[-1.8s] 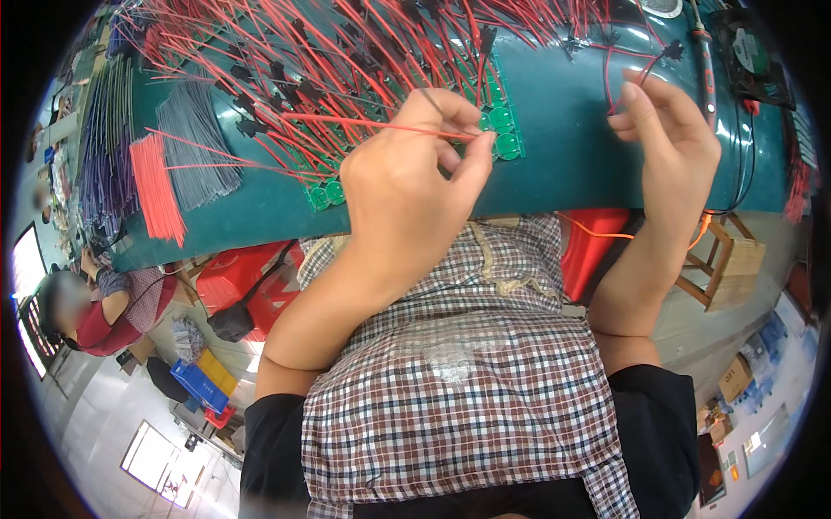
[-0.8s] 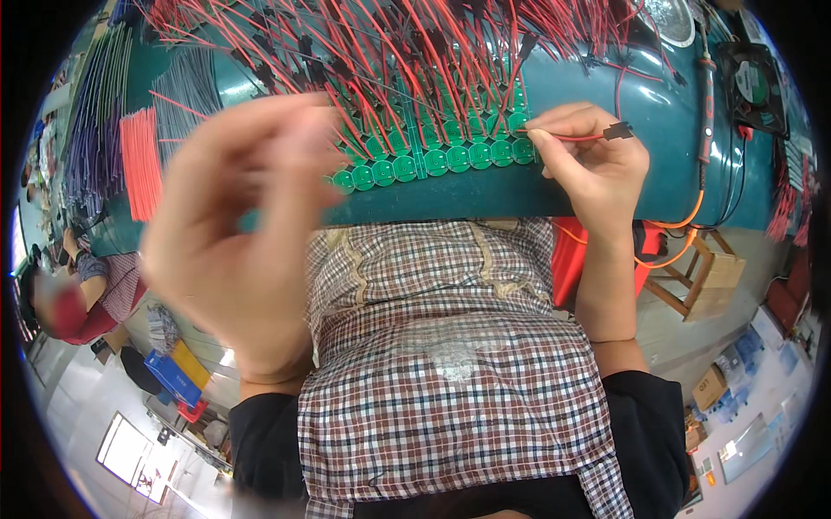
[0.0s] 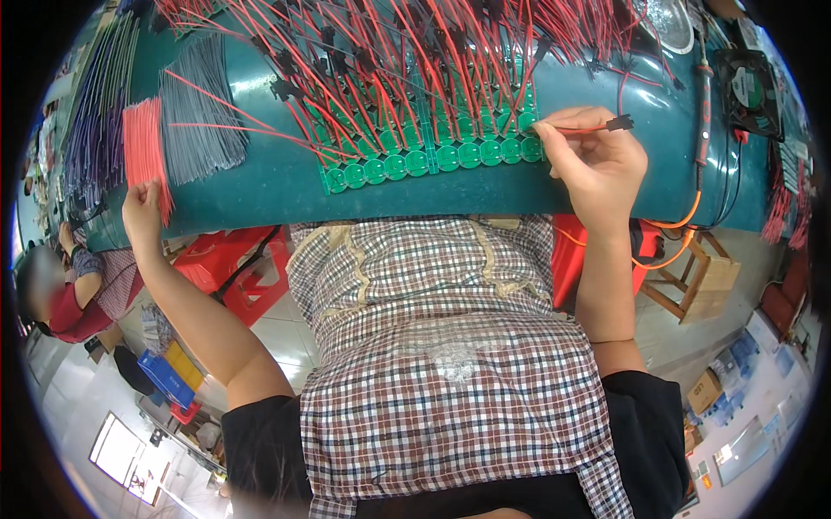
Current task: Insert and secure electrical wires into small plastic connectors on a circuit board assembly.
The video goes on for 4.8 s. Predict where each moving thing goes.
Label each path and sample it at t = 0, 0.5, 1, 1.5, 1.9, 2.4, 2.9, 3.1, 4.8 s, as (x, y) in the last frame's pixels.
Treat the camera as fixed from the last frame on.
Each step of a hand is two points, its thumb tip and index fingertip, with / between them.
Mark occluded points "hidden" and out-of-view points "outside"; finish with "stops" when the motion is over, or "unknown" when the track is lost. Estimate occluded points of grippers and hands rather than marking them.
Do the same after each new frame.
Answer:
red and gray wire pair: hidden (166, 165) (182, 143) (147, 174) (173, 220) (430, 176) (435, 176) (440, 183) (437, 141)
red-black lead with black connector: (582, 130) (573, 132) (556, 132) (532, 126) (532, 118) hidden hidden hidden hidden
left hand: (153, 180)/(152, 189) (162, 153)/(162, 157) (189, 129)/(190, 140) (179, 159)/(184, 152) (241, 182)/(231, 172) (514, 144)/(513, 134) (507, 142)/(507, 136) (508, 143)/(510, 136) (506, 136)/(504, 114)
right hand: (540, 128)/(554, 127) (538, 128)/(555, 131) (535, 128)/(557, 133) (528, 129)/(542, 126) (546, 132)/(545, 129) (624, 114)/(631, 119) stops

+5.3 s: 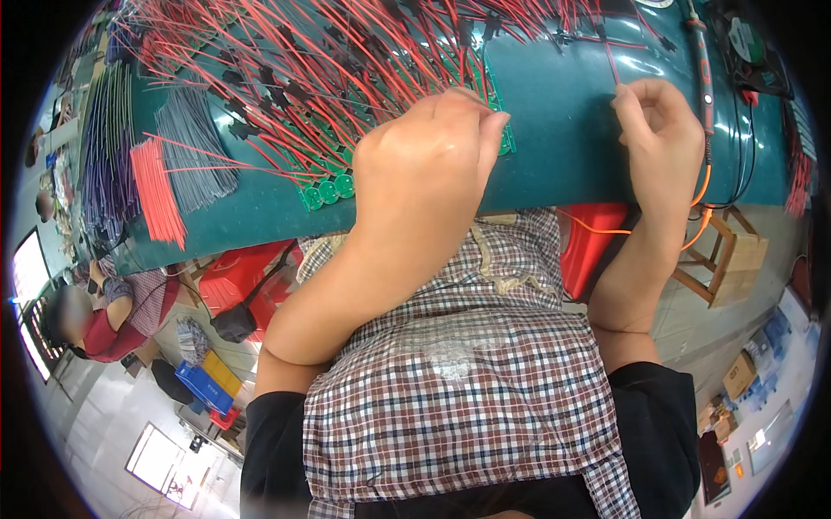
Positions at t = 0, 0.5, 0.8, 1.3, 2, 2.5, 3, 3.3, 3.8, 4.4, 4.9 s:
red and gray wire pair: hidden hidden hidden hidden hidden hidden (209, 155) (211, 154) (180, 191) (202, 175) (310, 180)
red-black lead with black connector: (612, 62) (629, 92) (617, 92) (620, 103) (343, 192) (360, 176) (358, 182) (348, 187) (324, 176) (315, 182) (313, 160)
left hand: (496, 124)/(473, 122) (495, 116)/(483, 117) (489, 114)/(483, 110) (444, 206)/(435, 194) (175, 185)/(173, 193) (175, 185)/(175, 190) (202, 142)/(201, 149) (207, 140)/(209, 148) (191, 190)/(194, 181) (264, 206)/(256, 199) (271, 208)/(264, 198)
right hand: (621, 90)/(623, 96) (610, 100)/(606, 86) (593, 102)/(596, 93) (608, 112)/(609, 97) (358, 185)/(358, 178) (377, 175)/(379, 164) (375, 178)/(378, 169) (371, 180)/(369, 175) (363, 179)/(351, 152) (365, 180)/(354, 179) (367, 187)/(366, 179)

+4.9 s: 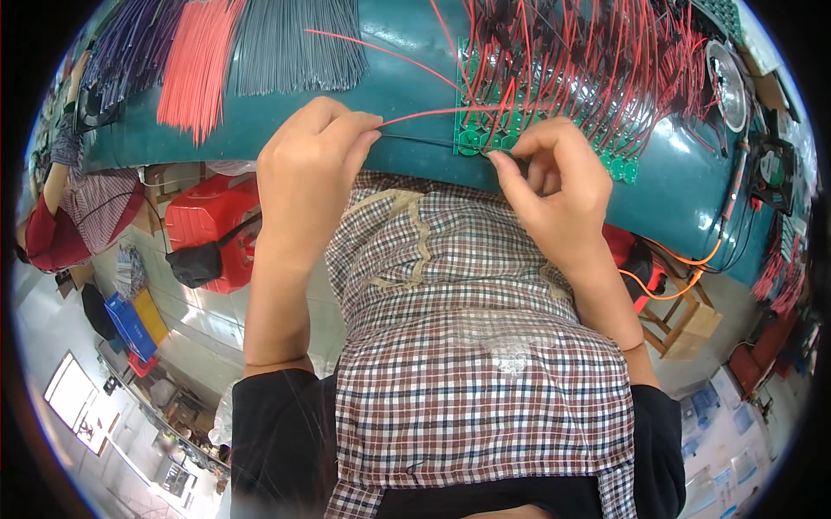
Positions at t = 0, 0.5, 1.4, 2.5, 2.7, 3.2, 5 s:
red and gray wire pair: (435, 125) (432, 139) (279, 122) (391, 180) (389, 189) (368, 138) hidden
red-black lead with black connector: hidden hidden (686, 128) (580, 242) (568, 235) (612, 202) hidden
left hand: (367, 134)/(368, 120) (362, 140)/(365, 125) (345, 140)/(343, 122) (513, 227)/(516, 203) (512, 227)/(517, 205) (472, 150)/(465, 140) (464, 152)/(453, 137)
right hand: (500, 160)/(514, 152) (498, 170)/(513, 162) (686, 139)/(690, 135) (531, 232)/(535, 221) (517, 237)/(518, 231) (586, 184)/(594, 184) unknown

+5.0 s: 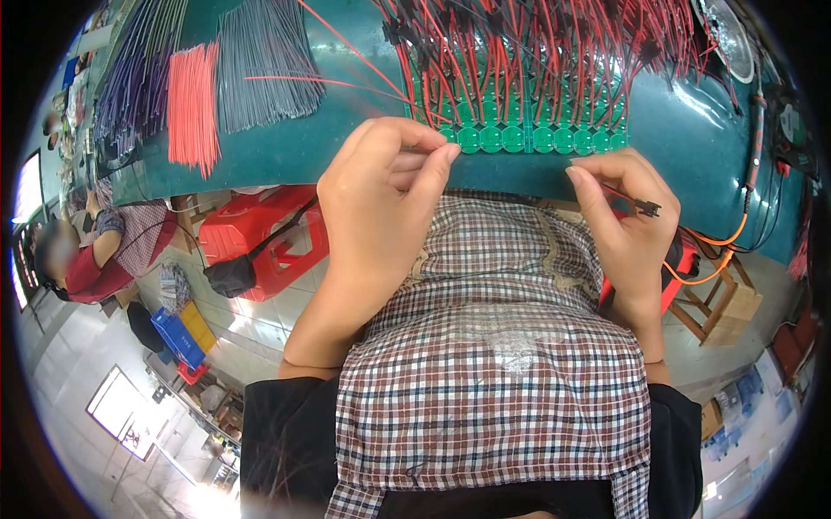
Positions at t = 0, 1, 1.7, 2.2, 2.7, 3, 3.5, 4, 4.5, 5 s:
red and gray wire pair: hidden (354, 160) (427, 75) hidden hidden hidden hidden hidden hidden hidden
red and gray wire pair: hidden hidden hidden hidden hidden hidden (251, 99) (228, 110) (243, 185) (387, 225)
red-black lead with black connector: hidden (617, 186) (635, 163) (563, 151) (539, 133) (540, 134) (498, 132) (470, 129) hidden hidden
left hand: (444, 151)/(430, 138) (449, 152)/(436, 141) (452, 141)/(435, 133) (383, 146)/(373, 140) (199, 125)/(193, 135) (201, 122)/(194, 130) (254, 77)/(251, 87) (225, 93)/(228, 94) (308, 151)/(301, 142) (460, 163)/(456, 153)

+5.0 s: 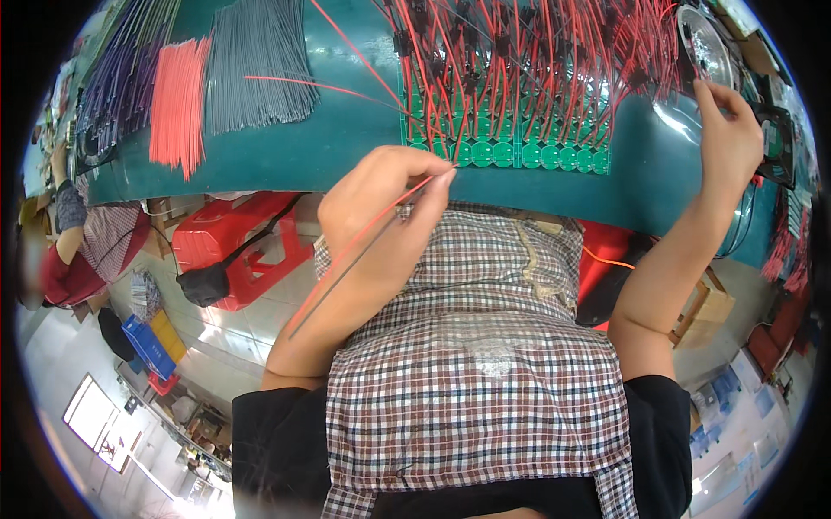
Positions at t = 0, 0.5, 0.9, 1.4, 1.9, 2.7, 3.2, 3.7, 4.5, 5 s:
red and gray wire pair: (370, 235) (387, 236) (386, 234) (405, 224) (407, 74) hidden hidden hidden hidden hidden
red and gray wire pair: hidden hidden hidden hidden hidden hidden hidden (221, 99) (206, 111) (230, 183)
red-black lead with black connector: hidden hidden hidden (659, 132) (654, 125) (650, 121) (534, 177) (541, 168) (525, 173) (501, 135)
left hand: (443, 176)/(440, 166) (450, 172)/(445, 168) (450, 170)/(442, 165) (458, 170)/(444, 165) (463, 164)/(439, 168) (211, 127)/(204, 137) (183, 123)/(177, 130) (228, 82)/(219, 86) (222, 106)/(221, 103) (305, 150)/(300, 142)
right hand: (701, 81)/(707, 86) (680, 111)/(688, 114) (682, 116)/(687, 117) (678, 122)/(683, 121) (672, 139)/(672, 138) (650, 146)/(652, 137) (500, 167)/(509, 160) (500, 159)/(510, 154) (493, 165)/(494, 150) (488, 150)/(512, 120)

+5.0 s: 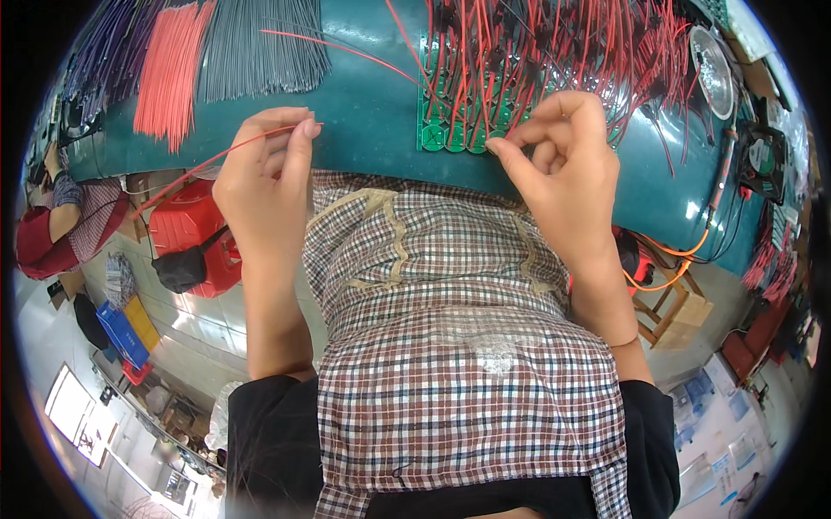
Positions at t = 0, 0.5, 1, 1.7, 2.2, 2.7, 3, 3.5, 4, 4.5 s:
red and gray wire pair: (221, 156) (394, 216) (403, 214) (401, 223) (404, 226) (414, 198) (429, 197) (393, 78) (452, 87) hidden
red-black lead with black connector: (663, 138) (663, 138) (641, 140) (645, 132) (672, 129) (691, 137) (700, 151) (674, 160) (583, 169) (551, 158)
left hand: (306, 124)/(300, 116) (473, 166)/(470, 157) (479, 161)/(477, 152) (467, 160)/(470, 152) (468, 162)/(471, 155) (475, 162)/(470, 153) (473, 160)/(469, 148) (470, 151)/(463, 135) (477, 151)/(468, 141) (172, 95)/(173, 97)
right hand: (500, 141)/(529, 113) (564, 150)/(559, 140) (648, 148)/(654, 152) (652, 144)/(657, 151) (673, 147)/(669, 146) (679, 152)/(676, 144) (685, 154)/(685, 146) (652, 156)/(658, 153) (544, 158)/(556, 151) (515, 148)/(531, 146)

